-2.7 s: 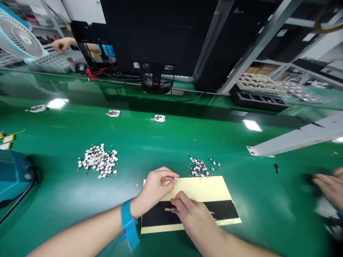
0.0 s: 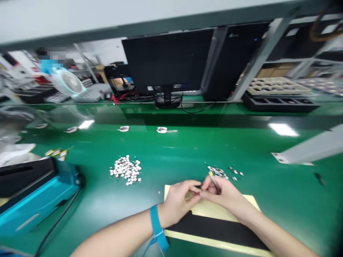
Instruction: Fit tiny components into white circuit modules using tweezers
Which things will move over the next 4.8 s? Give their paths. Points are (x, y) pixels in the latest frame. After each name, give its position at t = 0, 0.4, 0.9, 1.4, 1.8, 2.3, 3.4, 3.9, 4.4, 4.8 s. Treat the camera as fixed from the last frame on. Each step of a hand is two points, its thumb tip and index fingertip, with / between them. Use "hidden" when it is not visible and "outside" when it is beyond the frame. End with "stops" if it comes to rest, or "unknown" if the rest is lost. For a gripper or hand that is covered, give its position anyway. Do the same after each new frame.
metal tweezers with yellow end: (215, 183) (225, 173) (232, 184) (195, 221) (193, 219) (216, 188) (215, 184) (213, 187) stops
tiny white circuit module: hidden hidden hidden (195, 181) (198, 183) (193, 182) (197, 188) (198, 192) (199, 196) (198, 192)
left hand: (203, 197)/(203, 186) (137, 158)/(139, 154) (139, 161)/(140, 162) (196, 182)/(198, 184) (196, 188)/(197, 182) (195, 186)/(195, 182) (196, 191)/(194, 188) (197, 194)/(197, 193) (197, 198)/(198, 198) (198, 193)/(197, 192)
right hand: (199, 191)/(204, 192) (213, 181)/(216, 180) (223, 183)/(213, 190) (197, 219)/(190, 209) (197, 219)/(193, 214) (201, 192)/(203, 195) (201, 189)/(201, 192) (199, 194)/(200, 197) (198, 196)/(207, 201) (201, 194)/(209, 196)

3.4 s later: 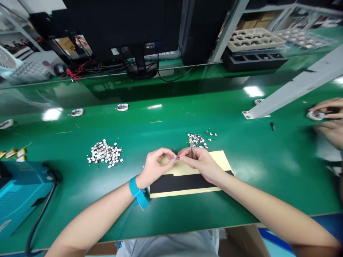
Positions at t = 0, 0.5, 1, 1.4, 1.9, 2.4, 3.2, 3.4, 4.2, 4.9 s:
metal tweezers with yellow end: (192, 150) (190, 152) (190, 152) (190, 154) (191, 154) (185, 169) (175, 177) (191, 160) (198, 152) (191, 154)
tiny white circuit module: hidden hidden hidden hidden hidden hidden (173, 151) (173, 152) (182, 163) (180, 162)
left hand: (175, 160)/(174, 157) (176, 162)/(176, 161) (177, 165)/(178, 165) (178, 161)/(177, 160) (115, 145)/(118, 143) (125, 147)/(126, 148) (175, 152)/(172, 151) (176, 154)/(174, 150) (184, 167)/(184, 162) (181, 164)/(180, 163)
right hand: (179, 157)/(180, 159) (177, 162)/(179, 163) (177, 164)/(185, 166) (179, 161)/(186, 161) (183, 161)/(185, 162) (179, 170)/(178, 173) (175, 180)/(175, 177) (177, 168)/(184, 166) (185, 158)/(189, 156) (182, 163)/(184, 164)

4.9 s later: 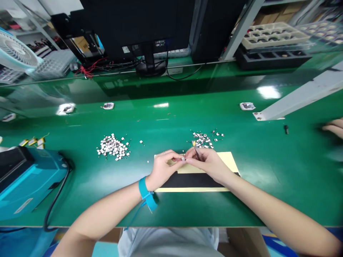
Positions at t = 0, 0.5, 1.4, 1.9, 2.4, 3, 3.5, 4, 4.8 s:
metal tweezers with yellow end: (197, 152) (195, 155) (200, 145) (182, 174) (178, 178) (196, 152) stops
tiny white circuit module: (184, 159) (183, 161) (190, 151) hidden hidden hidden hidden hidden hidden
tiny white circuit module: (141, 141) (141, 141) (141, 141) (142, 143) (183, 153) (180, 157) (181, 159) (181, 160) (182, 162)
left hand: (186, 161)/(185, 160) (186, 162)/(184, 162) (176, 156)/(180, 143) (142, 145)/(143, 145) (183, 155)/(186, 152) (180, 159)/(183, 154) (181, 161)/(184, 156) (182, 162)/(185, 158) (184, 164)/(187, 160)
right hand: (186, 160)/(188, 162) (185, 162)/(188, 164) (190, 153)/(194, 153) (180, 178)/(177, 172) (180, 180)/(179, 176) (183, 157)/(185, 161) (182, 159)/(185, 163) (183, 160)/(186, 165) (182, 163)/(186, 161)

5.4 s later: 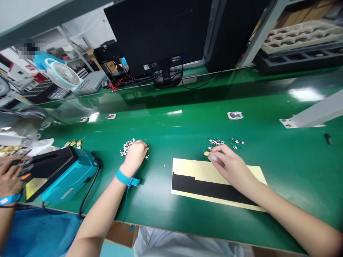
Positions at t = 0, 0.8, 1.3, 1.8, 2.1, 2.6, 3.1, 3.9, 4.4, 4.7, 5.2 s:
metal tweezers with yellow end: (214, 158) (192, 190) (194, 185) (213, 157) (210, 158) (211, 154) (206, 161) (197, 174) (189, 182) (186, 183) (195, 176)
tiny white circuit module: hidden (197, 160) (198, 160) (197, 161) (197, 162) (197, 162) (200, 169) hidden hidden hidden hidden
left hand: (145, 147)/(147, 148) (195, 165)/(199, 159) (199, 164)/(199, 160) (197, 165)/(199, 155) (196, 165)/(198, 151) (198, 166)/(195, 148) (202, 173)/(202, 157) (149, 140)/(150, 143) (196, 158)/(194, 154) (196, 160)/(191, 156) (192, 161)/(197, 157)
right hand: (212, 158)/(206, 157) (205, 183)/(198, 181) (200, 185)/(197, 182) (199, 163)/(200, 165) (199, 164)/(200, 167) (198, 163)/(207, 167) (201, 169)/(204, 171) (204, 174)/(203, 175) (195, 183)/(192, 178) (195, 180)/(186, 174) (192, 175)/(192, 176)

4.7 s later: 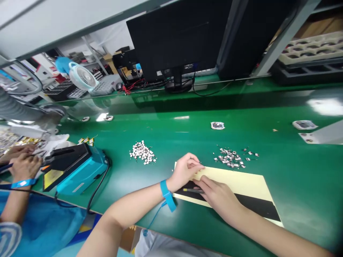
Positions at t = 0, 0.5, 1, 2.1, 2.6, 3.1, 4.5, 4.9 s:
metal tweezers with yellow end: (194, 191) (204, 183) (219, 166) (218, 166) (218, 168) (222, 169) (197, 192) (193, 193)
tiny white circuit module: (203, 167) (203, 165) (205, 172) (205, 172) (204, 171) (207, 175) hidden hidden
left hand: (206, 168)/(201, 163) (202, 168)/(207, 164) (206, 172)/(209, 172) (204, 173)/(206, 168) (204, 173)/(204, 170) (207, 177)/(208, 173) (151, 141)/(153, 141) (172, 144)/(176, 145)
right hand: (204, 188)/(195, 181) (201, 182)/(201, 184) (207, 170)/(208, 173) (207, 171)/(208, 175) (205, 172)/(213, 177) (208, 174)/(212, 176) (197, 194)/(196, 184) (199, 193)/(195, 186)

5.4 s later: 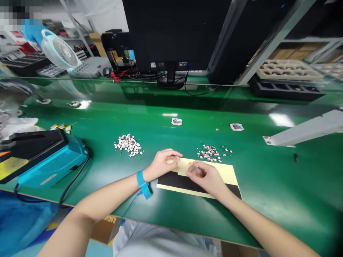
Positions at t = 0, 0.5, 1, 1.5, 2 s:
metal tweezers with yellow end: (196, 169) (197, 164) (196, 164) (199, 162) (205, 155)
tiny white circuit module: (180, 157) (184, 169) (185, 170) (185, 171) (195, 163)
left hand: (178, 162)/(182, 158) (182, 171)/(187, 165) (183, 173)/(187, 166) (183, 174)/(187, 169) (185, 161)/(192, 155)
right hand: (186, 172)/(189, 175) (186, 170)/(188, 174) (186, 172)/(187, 174) (185, 171)/(194, 175) (194, 162)/(203, 165)

